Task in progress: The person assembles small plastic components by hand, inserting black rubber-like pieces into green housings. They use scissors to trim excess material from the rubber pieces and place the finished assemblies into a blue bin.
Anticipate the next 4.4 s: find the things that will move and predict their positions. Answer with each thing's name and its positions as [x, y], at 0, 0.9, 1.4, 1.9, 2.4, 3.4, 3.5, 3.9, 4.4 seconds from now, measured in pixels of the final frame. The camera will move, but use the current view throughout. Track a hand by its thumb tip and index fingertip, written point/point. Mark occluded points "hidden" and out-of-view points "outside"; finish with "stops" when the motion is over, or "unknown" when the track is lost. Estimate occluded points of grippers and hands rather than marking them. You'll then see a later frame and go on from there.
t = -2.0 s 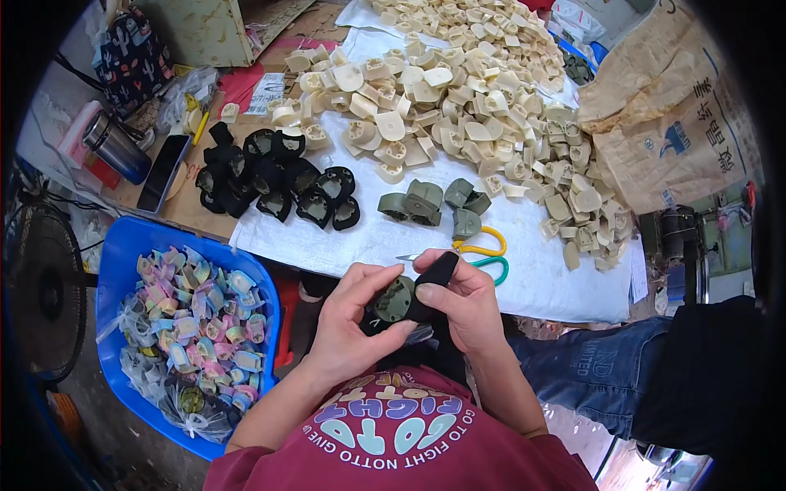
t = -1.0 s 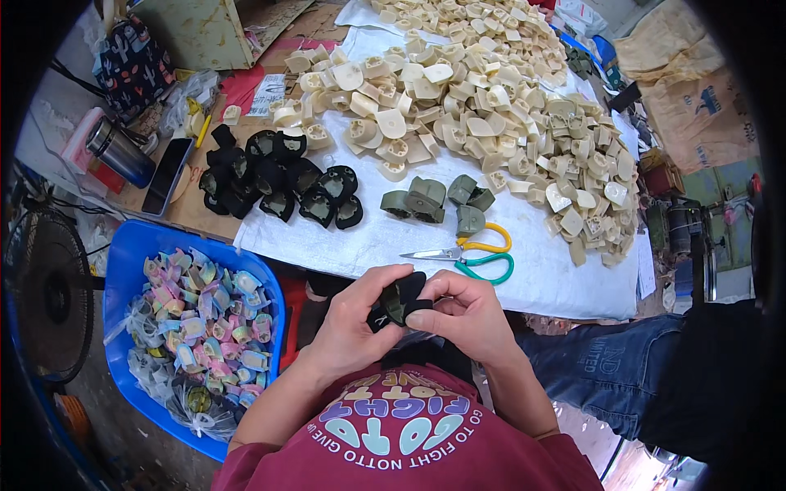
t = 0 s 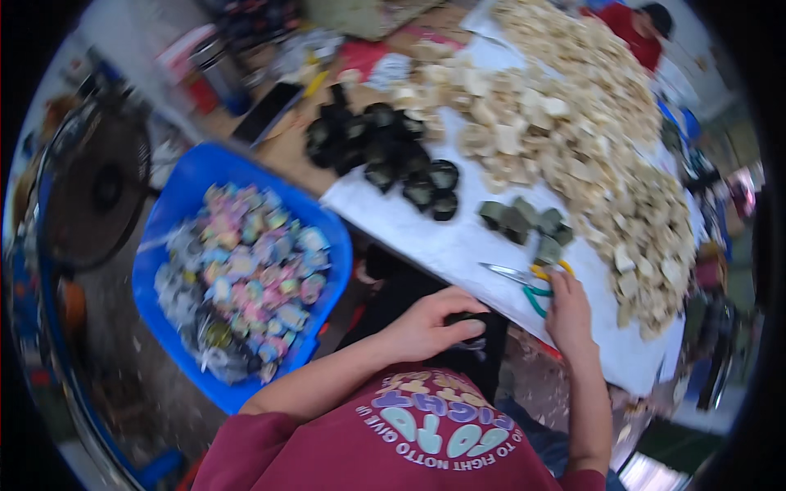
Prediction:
scissors with yellow and green handles: [531, 281] [527, 341] [518, 350] [516, 356] [554, 290] stops
olive green plastic heel piece: [459, 320] [459, 311] [461, 326] [459, 335] [461, 316] [460, 309] [463, 304] [471, 297] [474, 322]
black fabric strip: [464, 320] [465, 309] [468, 325] [465, 335] [468, 315] [466, 305] [467, 301] [474, 294] [474, 322]
left hand: [476, 331]/[486, 317] [468, 312]/[476, 311] [469, 327]/[478, 326] [463, 334]/[472, 333] [471, 343]/[484, 293] [461, 328]/[477, 286] [460, 328]/[476, 280] [465, 321]/[473, 284] [465, 328]/[479, 297]
right hand: [561, 303]/[555, 274] [519, 389]/[535, 340] [510, 394]/[525, 349] [510, 389]/[526, 364] [560, 315]/[577, 292] [467, 322]/[480, 317] [471, 321]/[485, 316] [475, 323]/[486, 316] [484, 326]/[479, 300]

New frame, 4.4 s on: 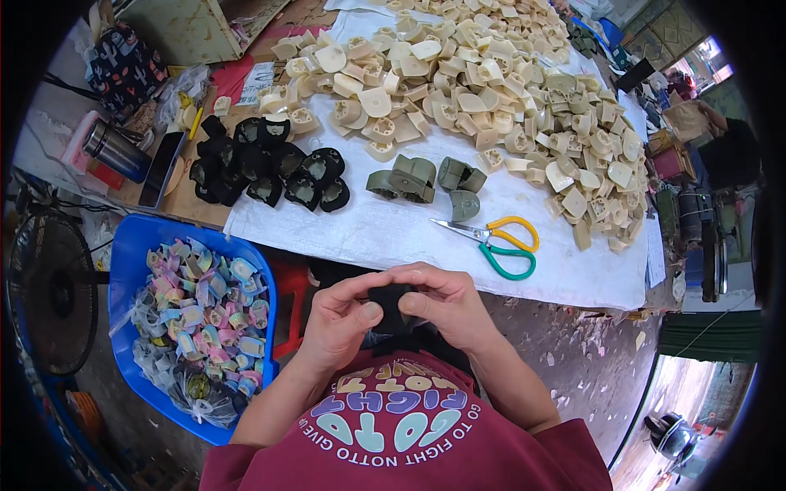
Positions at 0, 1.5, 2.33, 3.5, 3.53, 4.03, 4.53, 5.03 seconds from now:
olive green plastic heel piece: [389, 304] [400, 249] [385, 240] [403, 254] [401, 254] [395, 246] [372, 245] [368, 236]
black fabric strip: [389, 304] [400, 249] [385, 240] [404, 268] [401, 269] [396, 259] [374, 253] [368, 248]
left hand: [379, 314]/[385, 276] [391, 259]/[360, 197] [395, 249]/[380, 204] [381, 247]/[378, 192] [379, 247]/[375, 193] [367, 241]/[361, 184] [353, 222]/[379, 215] [336, 210]/[371, 195]
right hand: [402, 305]/[390, 279] [394, 248]/[376, 229] [407, 249]/[400, 205] [377, 285]/[376, 224] [376, 284]/[375, 225] [410, 228]/[378, 211] [388, 236]/[369, 214] [369, 247]/[364, 205]

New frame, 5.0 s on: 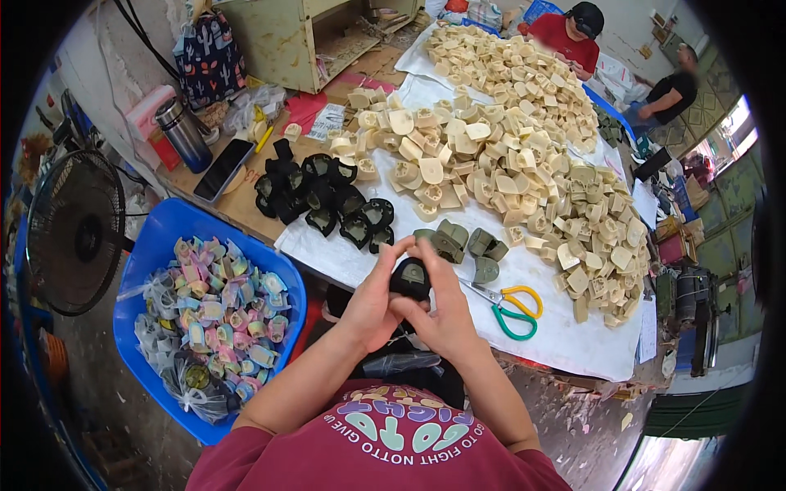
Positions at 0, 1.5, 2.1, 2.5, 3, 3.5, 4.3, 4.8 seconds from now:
olive green plastic heel piece: [411, 277] [409, 300] [406, 311] [353, 232] hidden hidden [276, 326] [276, 326]
black fabric strip: [409, 287] [399, 305] [402, 316] [353, 234] hidden hidden [276, 326] [276, 326]
black fabric strip: [400, 363] [400, 363] [400, 363] [400, 363] [385, 363] [405, 359] [422, 339] [422, 335]
clear plastic backing film: [400, 363] [400, 363] [400, 363] [400, 363] [386, 364] [408, 359] [424, 339] [425, 334]
left hand: [392, 250]/[418, 245] [420, 313]/[414, 268] [415, 323]/[418, 277] [364, 245]/[349, 210] [318, 178]/[297, 148] [267, 325]/[245, 303] [258, 292]/[247, 271] [195, 273]/[196, 270]
right hand: [411, 286]/[414, 252] [422, 278]/[408, 295] [410, 290]/[401, 297] [401, 282]/[407, 259] [403, 370]/[398, 352] [415, 367]/[418, 358] [426, 350]/[432, 345] [431, 346]/[437, 343]

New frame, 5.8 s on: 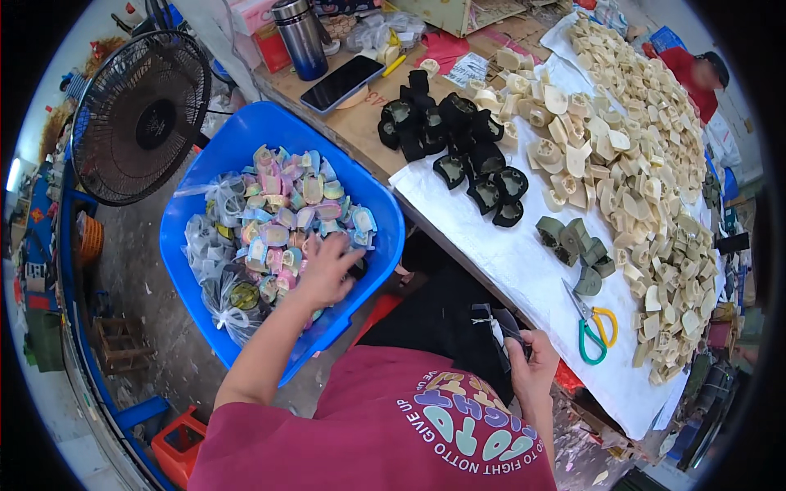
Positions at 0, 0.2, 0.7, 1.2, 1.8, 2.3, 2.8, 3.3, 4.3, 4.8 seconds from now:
olive green plastic heel piece: [356, 266] [359, 267] [336, 151] [367, 122] [371, 129] stops
black fabric strip: [356, 266] [359, 267] [336, 151] [367, 122] [371, 129] stops
black fabric strip: [508, 327] [505, 327] [500, 323] [515, 329] [572, 278] [549, 286] [574, 336] [572, 336] [575, 324] [581, 316]
clear plastic backing film: [508, 327] [505, 327] [500, 323] [515, 329] [572, 278] [549, 286] [571, 343] [568, 345] [568, 344] [585, 312]
left hand: [347, 276]/[359, 253] [351, 278]/[361, 258] [348, 162]/[337, 140] [368, 151]/[354, 103] [414, 235]/[406, 192] [525, 260]/[530, 248] [542, 293]/[564, 273] [533, 306]/[566, 277] [545, 302]/[546, 302] [545, 270]/[548, 281]
right hand: [510, 342]/[518, 340] [506, 341]/[514, 339] [501, 339]/[511, 336] [518, 333]/[525, 323] [566, 286]/[564, 277] [528, 325]/[524, 320] [558, 300]/[555, 290] [558, 302]/[550, 303] [549, 312]/[550, 315] [558, 316]/[561, 315]

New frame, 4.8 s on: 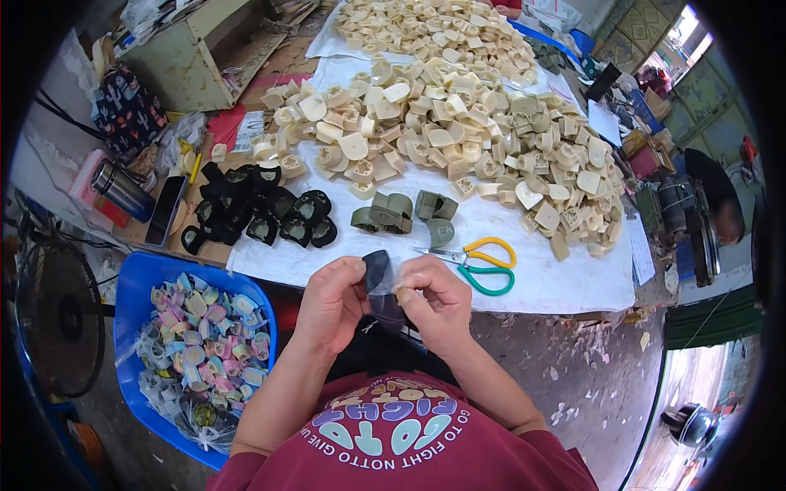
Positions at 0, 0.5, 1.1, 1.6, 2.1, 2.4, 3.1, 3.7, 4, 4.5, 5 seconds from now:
black fabric strip: [382, 288] [374, 278] [388, 275] [406, 295] [378, 253] [418, 291] [474, 279] [369, 254] [368, 245] [424, 223] [398, 302]
clear plastic backing film: [384, 282] [387, 288] [429, 313] [465, 358] hidden hidden hidden hidden hidden hidden hidden
olive green plastic heel piece: [384, 216] [384, 216] [384, 216] [384, 216] [384, 216] [384, 216] [384, 216] [370, 196] [341, 155] [339, 241] [369, 275]
left hand: [357, 262]/[367, 269] [376, 272]/[379, 269] [341, 230]/[345, 235] [368, 249]/[372, 256] [368, 253]/[375, 256] [409, 306]/[418, 294] [405, 216]/[384, 197] [372, 184]/[365, 190] [335, 154]/[345, 162] [341, 240]/[341, 216] [349, 265]/[363, 240]
right hand: [398, 291]/[399, 288] [385, 288]/[385, 299] [460, 331]/[454, 347] [497, 377]/[489, 387] [495, 393]/[498, 384] [457, 332]/[438, 340] [471, 278]/[469, 269] [378, 254]/[377, 248] [377, 248]/[376, 239] [423, 227]/[423, 216] [400, 290]/[399, 241]

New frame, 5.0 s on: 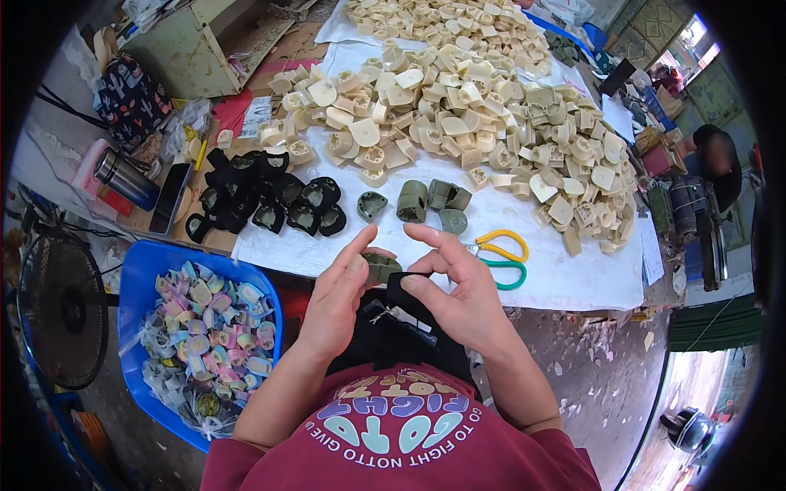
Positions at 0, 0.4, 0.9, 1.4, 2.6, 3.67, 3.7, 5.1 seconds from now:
black fabric strip: [409, 296] [406, 292] [407, 291] [400, 276] [470, 278] [438, 290] [441, 293] [408, 286]
olive green plastic heel piece: [379, 268] [382, 272] [381, 272] [373, 263] [430, 294] [407, 282] [408, 281] [395, 293]
left hand: [359, 257]/[373, 230] [379, 295]/[372, 230] [385, 294]/[373, 232] [393, 286]/[367, 225] [427, 327]/[406, 244] [417, 310]/[401, 260] [418, 310]/[401, 260] [407, 314]/[407, 265]
right hand: [411, 284]/[411, 233] [412, 283]/[417, 223] [412, 284]/[414, 226] [402, 339]/[405, 291] [445, 283]/[433, 273] [416, 294]/[422, 280] [418, 293]/[423, 279] [412, 312]/[414, 298]

